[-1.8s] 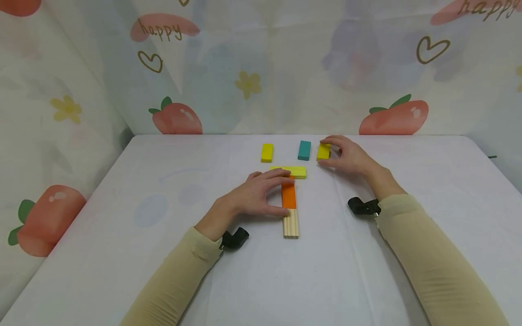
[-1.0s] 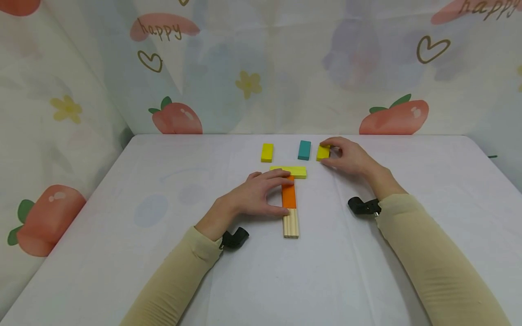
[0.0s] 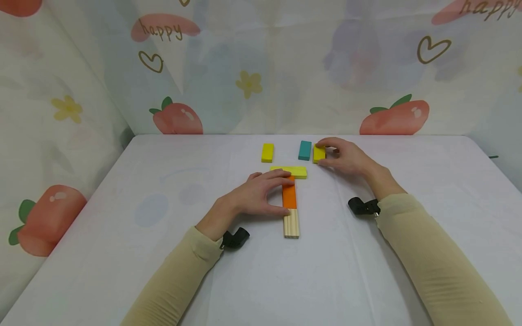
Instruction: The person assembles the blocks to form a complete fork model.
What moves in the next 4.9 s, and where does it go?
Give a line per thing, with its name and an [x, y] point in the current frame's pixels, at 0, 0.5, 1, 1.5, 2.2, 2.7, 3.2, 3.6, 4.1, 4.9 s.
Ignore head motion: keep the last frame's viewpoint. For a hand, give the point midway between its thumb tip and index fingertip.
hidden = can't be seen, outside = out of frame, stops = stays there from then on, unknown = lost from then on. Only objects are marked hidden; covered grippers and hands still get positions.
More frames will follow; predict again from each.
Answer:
small yellow block: [319, 155] [316, 156] [314, 157] [311, 157] [307, 157] stops
small teal block: [305, 150] [305, 150] [301, 150] [299, 151] [295, 150] stops
right hand: [327, 155] [323, 156] [321, 157] [319, 157] stops

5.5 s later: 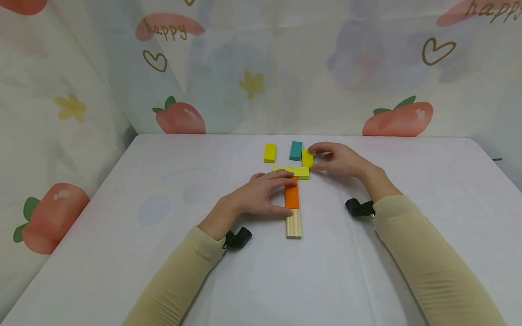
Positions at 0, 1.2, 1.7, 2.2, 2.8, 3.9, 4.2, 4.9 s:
right hand: [318, 159] [305, 150] [303, 152] [302, 153] [301, 152] [298, 157] unknown

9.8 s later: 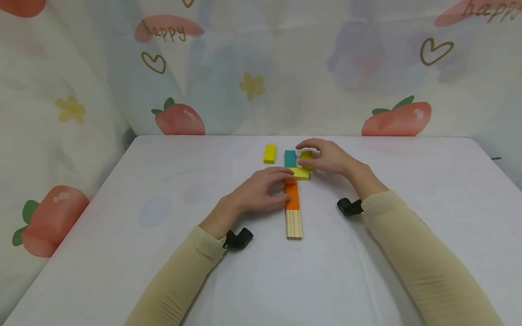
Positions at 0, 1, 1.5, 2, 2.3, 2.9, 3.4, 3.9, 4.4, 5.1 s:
left hand: [302, 189] [294, 176] [290, 169] [287, 162] [285, 159] [282, 154] [281, 153] unknown
right hand: [306, 156] [307, 161] [303, 166] [302, 169] [301, 170] [300, 174] stops

